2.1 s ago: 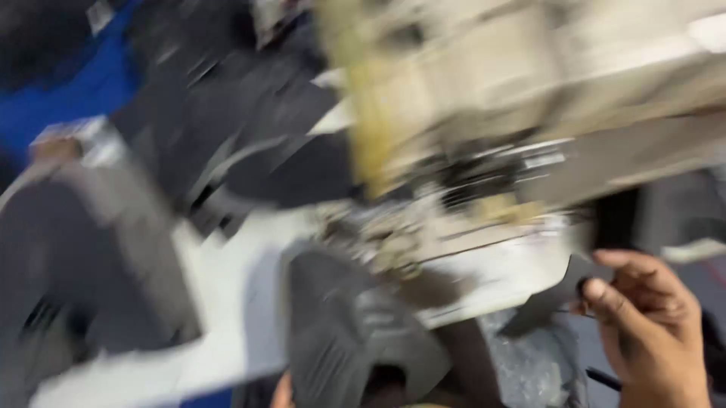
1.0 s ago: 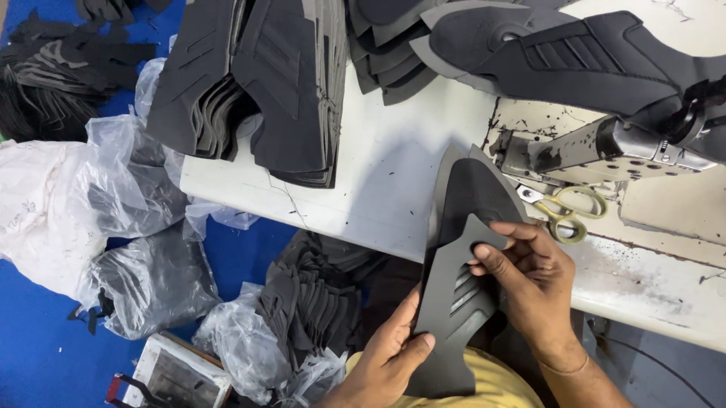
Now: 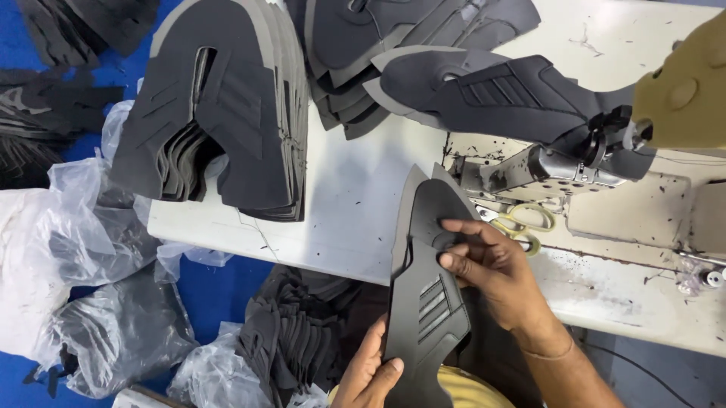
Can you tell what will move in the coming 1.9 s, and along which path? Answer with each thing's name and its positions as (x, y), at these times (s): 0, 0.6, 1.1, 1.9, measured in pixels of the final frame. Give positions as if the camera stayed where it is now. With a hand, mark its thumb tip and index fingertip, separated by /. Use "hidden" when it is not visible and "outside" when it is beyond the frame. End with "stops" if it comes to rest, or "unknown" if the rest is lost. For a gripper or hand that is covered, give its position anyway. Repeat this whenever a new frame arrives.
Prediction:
dark grey shoe upper: (433, 272) (506, 279) (564, 297) (515, 218)
grey cut overlay piece: (411, 320) (464, 337) (522, 339) (467, 226)
left hand: (399, 361)/(399, 310) (466, 323)/(466, 302) (520, 323)/(533, 302) (543, 188)/(568, 171)
right hand: (446, 259)/(445, 226) (506, 309)/(532, 298) (572, 325)/(582, 297) (576, 222)/(579, 212)

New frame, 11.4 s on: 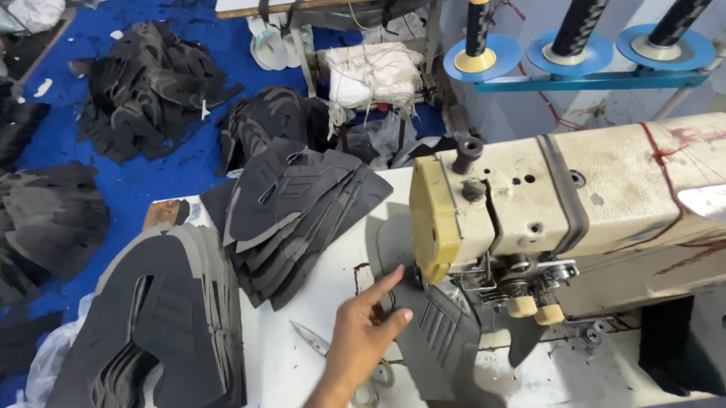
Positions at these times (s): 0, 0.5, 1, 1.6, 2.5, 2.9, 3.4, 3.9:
dark grey shoe upper: (437, 312) (433, 302) (430, 293) (439, 291) (433, 297) (428, 299) (412, 273) (344, 234)
grey cut overlay piece: (420, 346) (446, 335) (458, 331) (454, 335) (423, 332) (418, 334) (415, 307) (369, 253)
left hand: (408, 317)/(400, 268) (423, 326)/(392, 281) (422, 322)/(388, 276) (416, 297)/(399, 239) (408, 315)/(400, 275) (410, 317)/(401, 281) (401, 286)/(404, 242) (393, 285)/(352, 256)

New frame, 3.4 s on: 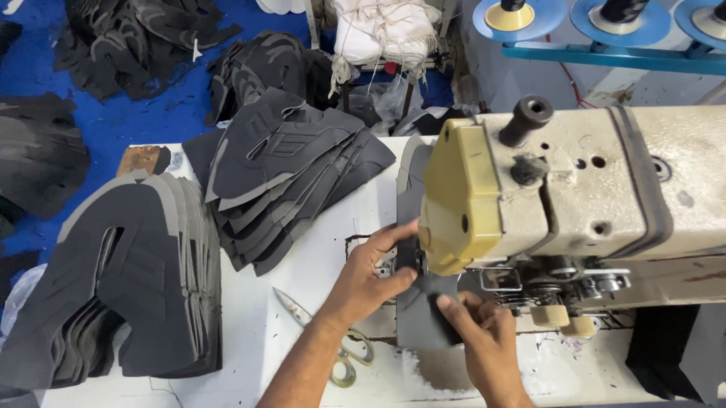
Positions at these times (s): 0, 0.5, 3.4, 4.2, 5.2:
dark grey shoe upper: (422, 261) (352, 212) (349, 230) stops
dark grey shoe upper: hidden hidden hidden (355, 356) (360, 382)
grey cut overlay piece: (417, 295) (375, 235) hidden (373, 245) (373, 245)
grey cut overlay piece: hidden hidden (633, 390) outside outside
left hand: (411, 276)/(419, 227) (402, 273)/(360, 237) unknown
right hand: (446, 304)/(447, 312) (486, 272)/(488, 267) (673, 388)/(670, 378) (368, 370)/(368, 346) (384, 342)/(376, 328)

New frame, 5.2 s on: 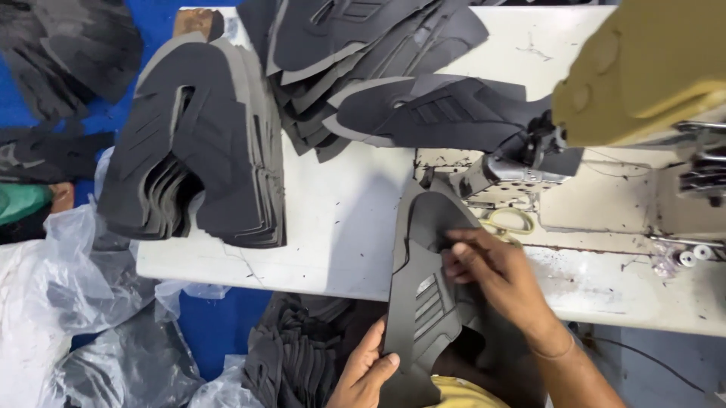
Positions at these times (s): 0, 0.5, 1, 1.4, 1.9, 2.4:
dark grey shoe upper: (431, 283) (433, 282) (473, 284) (495, 291) (504, 273) (461, 228)
grey cut overlay piece: (408, 317) (411, 316) (445, 336) (470, 337) (463, 286) (419, 241)
left hand: (397, 357)/(401, 312) (397, 358)/(403, 315) (439, 312)/(436, 291) (464, 319)/(471, 296) (502, 252)/(526, 231) (486, 189)/(510, 172)
right hand: (463, 247)/(452, 233) (447, 264)/(449, 237) (481, 295)/(496, 285) (520, 312)/(524, 279) (548, 271)/(556, 250) (532, 218)/(537, 202)

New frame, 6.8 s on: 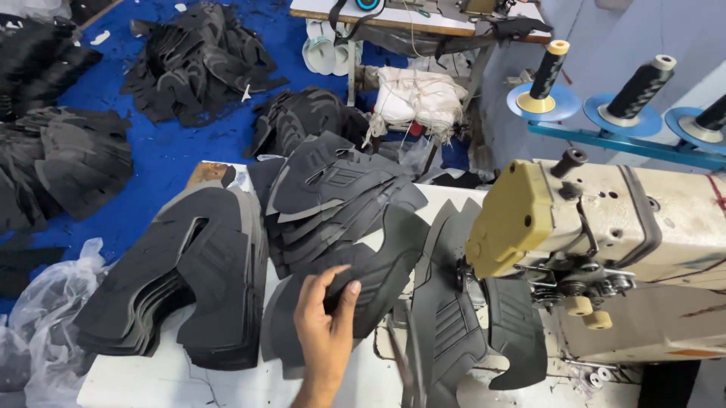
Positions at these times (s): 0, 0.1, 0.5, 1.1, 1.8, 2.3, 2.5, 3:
dark grey shoe upper: (346, 289) (347, 294) (358, 305) (338, 279) (339, 183) (370, 173) stops
dark grey shoe upper: (465, 312) (465, 312) (465, 312) (465, 312) (465, 312) (462, 318) (466, 314) (480, 311)
grey cut overlay piece: (429, 334) (429, 334) (429, 334) (429, 334) (429, 334) (443, 344) (466, 356) (492, 352)
yellow-handled scissors: hidden (421, 351) (428, 301) (403, 344) (363, 333) stops
left hand: (356, 285)/(345, 270) (360, 295)/(348, 281) (369, 323)/(357, 308) (320, 333)/(300, 319) (352, 226)/(336, 199) (443, 309)/(441, 268) (451, 319)/(441, 276) (475, 332)/(450, 283)

